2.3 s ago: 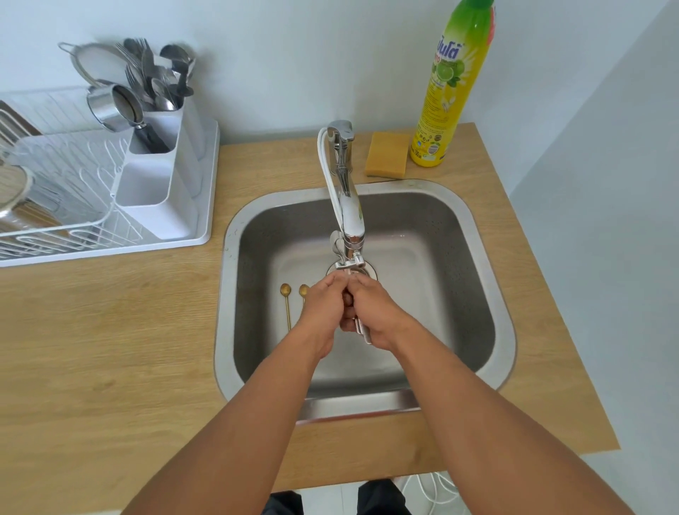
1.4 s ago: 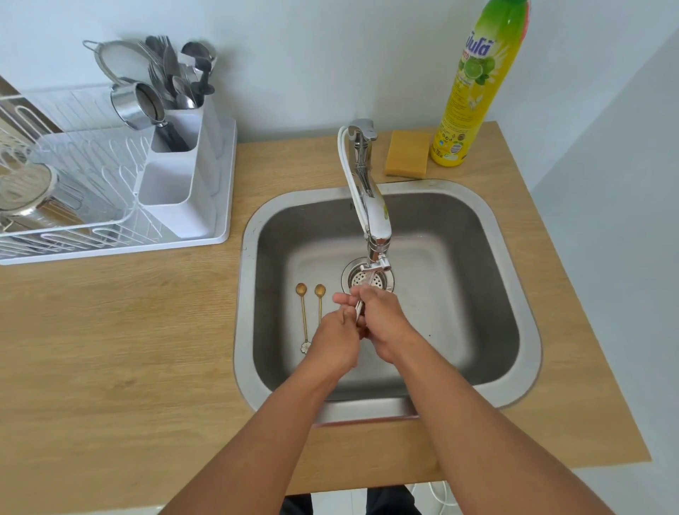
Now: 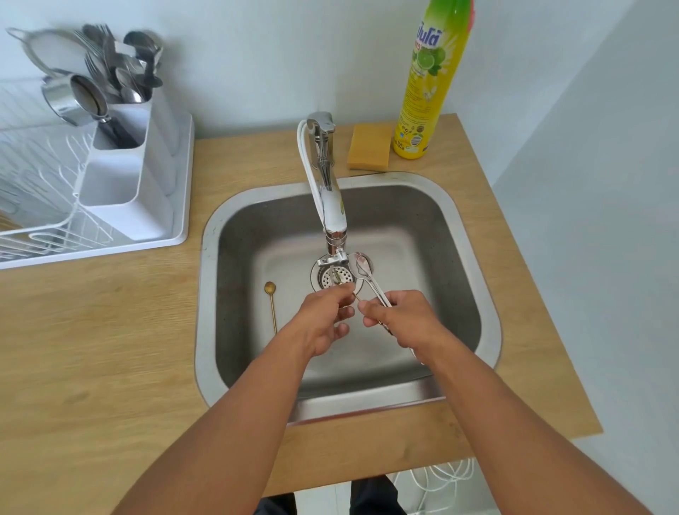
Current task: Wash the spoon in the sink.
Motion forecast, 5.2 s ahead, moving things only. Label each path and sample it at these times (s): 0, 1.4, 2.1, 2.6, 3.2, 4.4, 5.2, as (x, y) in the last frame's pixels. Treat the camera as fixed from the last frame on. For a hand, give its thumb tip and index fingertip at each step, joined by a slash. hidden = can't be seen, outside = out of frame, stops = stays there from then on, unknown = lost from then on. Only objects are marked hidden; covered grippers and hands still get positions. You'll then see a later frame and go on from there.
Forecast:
bunch of silver spoons: (384, 302) (385, 295) (376, 299) (395, 298) (387, 300) (386, 302) (362, 320)
small gold spoon with flower tip: (359, 299) (352, 293) (345, 293) (361, 293) (348, 296) (356, 299) (358, 312)
left hand: (353, 286)/(355, 293) (329, 271)/(350, 276) (322, 271)/(343, 272) (332, 270)/(342, 278) (317, 263)/(330, 272) (331, 274)/(344, 285) (339, 273)/(332, 275)
right hand: (361, 300)/(366, 309) (360, 297)/(371, 310) (352, 294)/(360, 311) (367, 294)/(375, 306) (359, 297)/(367, 308) (366, 299)/(371, 323) (364, 284)/(343, 323)

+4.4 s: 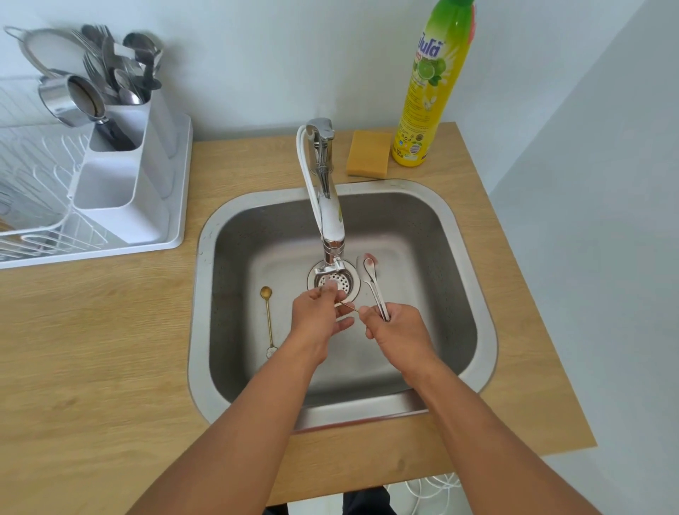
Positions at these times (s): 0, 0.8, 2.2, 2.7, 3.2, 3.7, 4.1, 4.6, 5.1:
bunch of silver spoons: (383, 310) (358, 328) (371, 322) (366, 312) (346, 293) (375, 307) (376, 309) (367, 298) (346, 292)
small gold spoon with flower tip: (353, 309) (355, 321) (367, 301) (362, 289) (344, 278) (368, 293) (370, 296) (360, 284) (340, 278)
small gold spoon with flower tip: (269, 322) (269, 322) (269, 325) (302, 324) (323, 336) (343, 299) (345, 299) (338, 293) (318, 283)
left hand: (328, 281)/(341, 292) (336, 280)/(329, 282) (265, 297)/(271, 291) (297, 284)/(302, 284) (314, 295)/(315, 297) (328, 274)/(328, 272) (319, 274)/(330, 280) (334, 274)/(342, 282) (312, 267)/(319, 270)
right hand: (362, 307)/(368, 332) (361, 292)/(339, 331) (370, 309)/(357, 316) (362, 301)/(352, 306) (322, 279)/(324, 284) (348, 299)/(349, 304) (349, 305)/(352, 310) (341, 292)/(344, 299) (323, 282)/(322, 294)

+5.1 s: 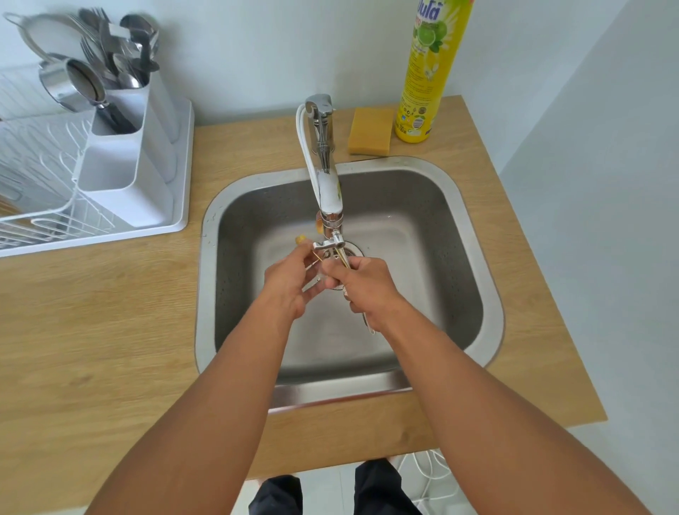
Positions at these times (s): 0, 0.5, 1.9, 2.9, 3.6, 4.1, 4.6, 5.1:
bunch of silver spoons: (349, 271) (384, 290) (384, 285) (395, 286) (378, 311) (379, 309) (383, 285) (371, 300)
small gold spoon with flower tip: (343, 256) (374, 273) (380, 269) (388, 269) (369, 297) (373, 298) (375, 272) (363, 289)
small gold spoon with flower tip: (319, 260) (346, 280) (350, 279) (364, 275) (345, 297) (335, 281) (347, 283) (351, 301)
left hand: (314, 247)/(321, 249) (323, 253)/(338, 268) (326, 253)/(333, 256) (321, 251)/(339, 261) (338, 248)/(343, 253) (334, 264)/(336, 269) (347, 279)/(343, 276) (328, 271)/(325, 270)
right hand: (325, 260)/(325, 273) (356, 286)/(358, 293) (358, 281)/(367, 294) (378, 277)/(379, 294) (375, 277)/(359, 309) (371, 286)/(361, 302) (356, 287)/(355, 276) (347, 291)/(351, 312)

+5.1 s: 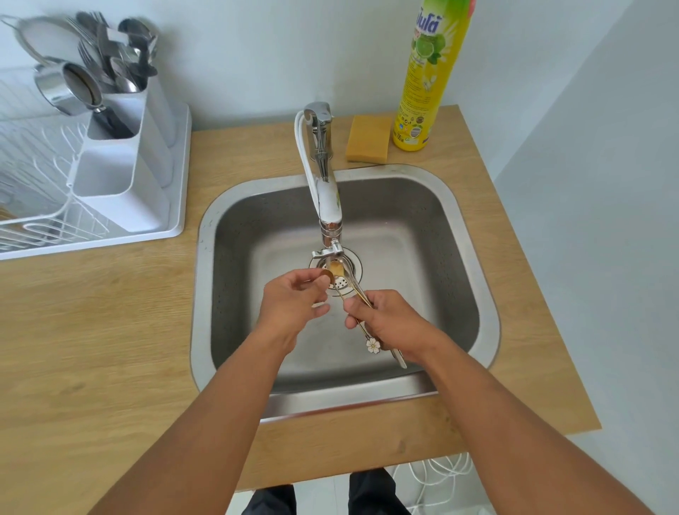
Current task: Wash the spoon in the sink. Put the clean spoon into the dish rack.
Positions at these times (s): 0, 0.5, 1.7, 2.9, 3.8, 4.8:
bunch of silver spoons: (369, 308) (370, 320) (320, 263) (351, 292) (209, 236) (62, 126)
small gold spoon with flower tip: (361, 296) (362, 308) (319, 243) (355, 283) (215, 230) (74, 130)
small gold spoon with flower tip: (349, 309) (362, 306) (318, 246) (354, 285) (217, 232) (77, 133)
left hand: (326, 279)/(323, 277) (339, 267)/(334, 272) (305, 257)/(326, 250) (326, 293)/(336, 311) (196, 221)/(209, 212) (40, 115)/(45, 116)
right hand: (345, 298)/(349, 320) (364, 283)/(347, 318) (316, 257)/(301, 263) (351, 279)/(343, 290) (202, 225)/(218, 238) (52, 121)/(81, 147)

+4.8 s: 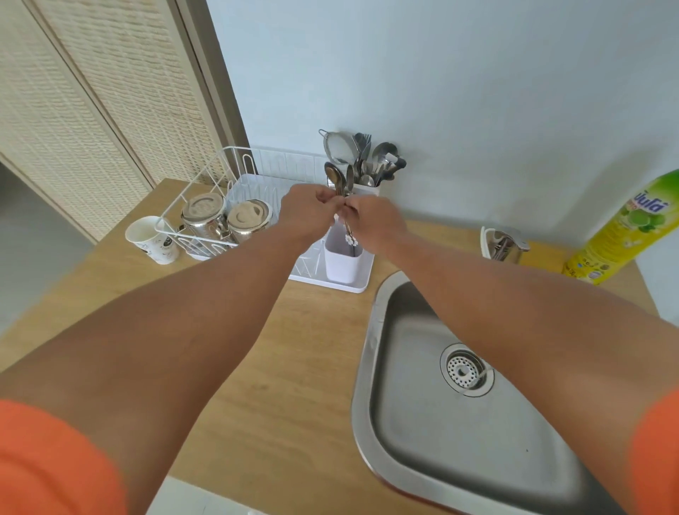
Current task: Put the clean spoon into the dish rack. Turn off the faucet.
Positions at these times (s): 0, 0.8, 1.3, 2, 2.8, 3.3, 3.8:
bunch of silver spoons: (344, 206) (346, 227) (345, 220) stops
small gold spoon with flower tip: (344, 208) (343, 225) (342, 234) stops
small gold spoon with flower tip: (345, 210) (342, 226) (341, 235) stops
left hand: (340, 198)/(338, 198) (335, 230)/(339, 241) (361, 265)/(360, 253) (390, 351)/(387, 333) (315, 345)/(309, 317) (303, 345)/(300, 313) (302, 344)/(300, 313)
right hand: (343, 203)/(344, 220) (351, 230)/(358, 234) (389, 266)/(385, 262) (463, 383)/(460, 382) (543, 280)/(543, 286) (538, 250)/(526, 227) (535, 273)/(525, 238)

